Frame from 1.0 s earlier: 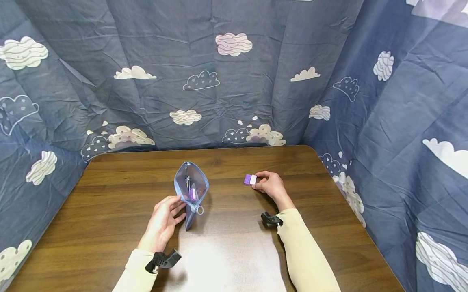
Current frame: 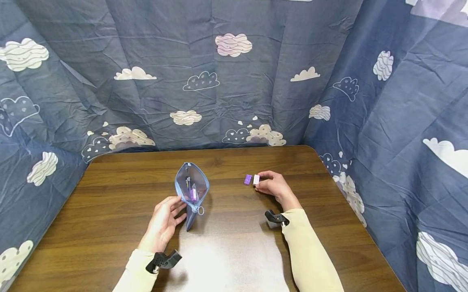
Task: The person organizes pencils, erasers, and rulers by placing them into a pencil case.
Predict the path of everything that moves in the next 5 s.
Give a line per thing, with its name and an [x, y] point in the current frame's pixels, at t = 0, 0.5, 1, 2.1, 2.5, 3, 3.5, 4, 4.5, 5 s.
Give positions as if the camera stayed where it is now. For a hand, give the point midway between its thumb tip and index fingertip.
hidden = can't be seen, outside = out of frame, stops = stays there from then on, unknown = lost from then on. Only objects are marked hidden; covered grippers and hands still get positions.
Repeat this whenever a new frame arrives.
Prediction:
white eraser: [256, 180] [256, 177] [254, 176] [247, 171] [242, 170] [237, 171] [230, 172] [224, 172] [216, 172] [208, 171]
right hand: [264, 180] [263, 178] [262, 175] [256, 172] [251, 171] [245, 171] [239, 172] [232, 173] [225, 172] [217, 171]

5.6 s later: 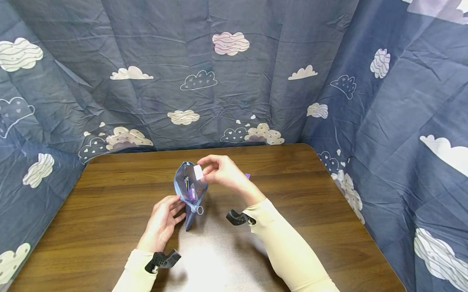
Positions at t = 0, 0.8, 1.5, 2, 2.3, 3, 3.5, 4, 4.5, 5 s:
white eraser: [198, 172] [195, 178] [194, 183] stops
right hand: [208, 171] [203, 178] [202, 183] [202, 181] [204, 179] [210, 173] [219, 170] [229, 168] [241, 166] [248, 169]

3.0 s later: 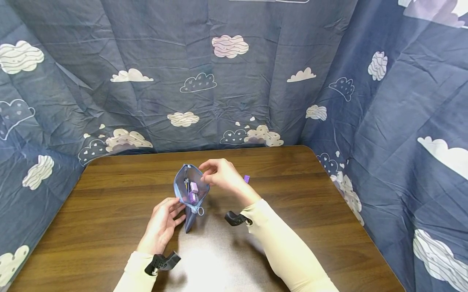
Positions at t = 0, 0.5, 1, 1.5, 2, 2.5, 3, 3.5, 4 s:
right hand: [209, 174] [219, 171] [228, 169] [240, 167] [247, 170] [253, 174] [255, 178] [253, 181] [253, 181]

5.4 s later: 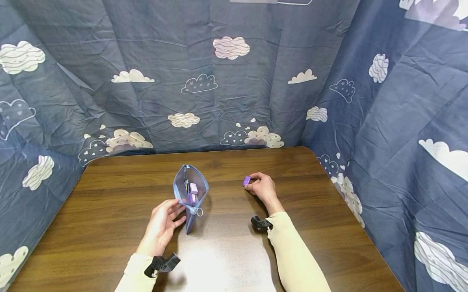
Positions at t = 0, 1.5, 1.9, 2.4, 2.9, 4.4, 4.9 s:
purple eraser: [247, 181] [243, 180] [241, 180] [238, 179] [235, 177] [215, 175] [208, 179]
right hand: [254, 182] [250, 181] [248, 181] [246, 181] [243, 179] [224, 177] [218, 180]

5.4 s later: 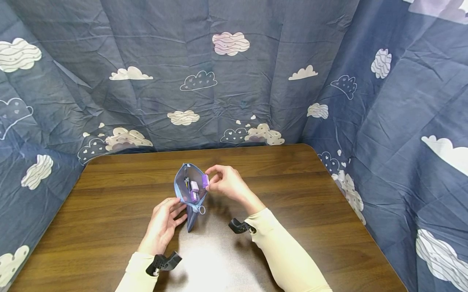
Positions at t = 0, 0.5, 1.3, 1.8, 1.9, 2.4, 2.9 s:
purple eraser: [205, 180] [202, 183] [198, 201] stops
blue mesh pencil case: [192, 192] [191, 192] [191, 192] [196, 200] [197, 201] [198, 197] [199, 193]
left hand: [188, 198] [188, 198] [187, 198] [191, 197] [192, 198] [193, 195] [196, 192]
right hand: [214, 181] [211, 182] [209, 183] [213, 181] [214, 181] [219, 179] [227, 178]

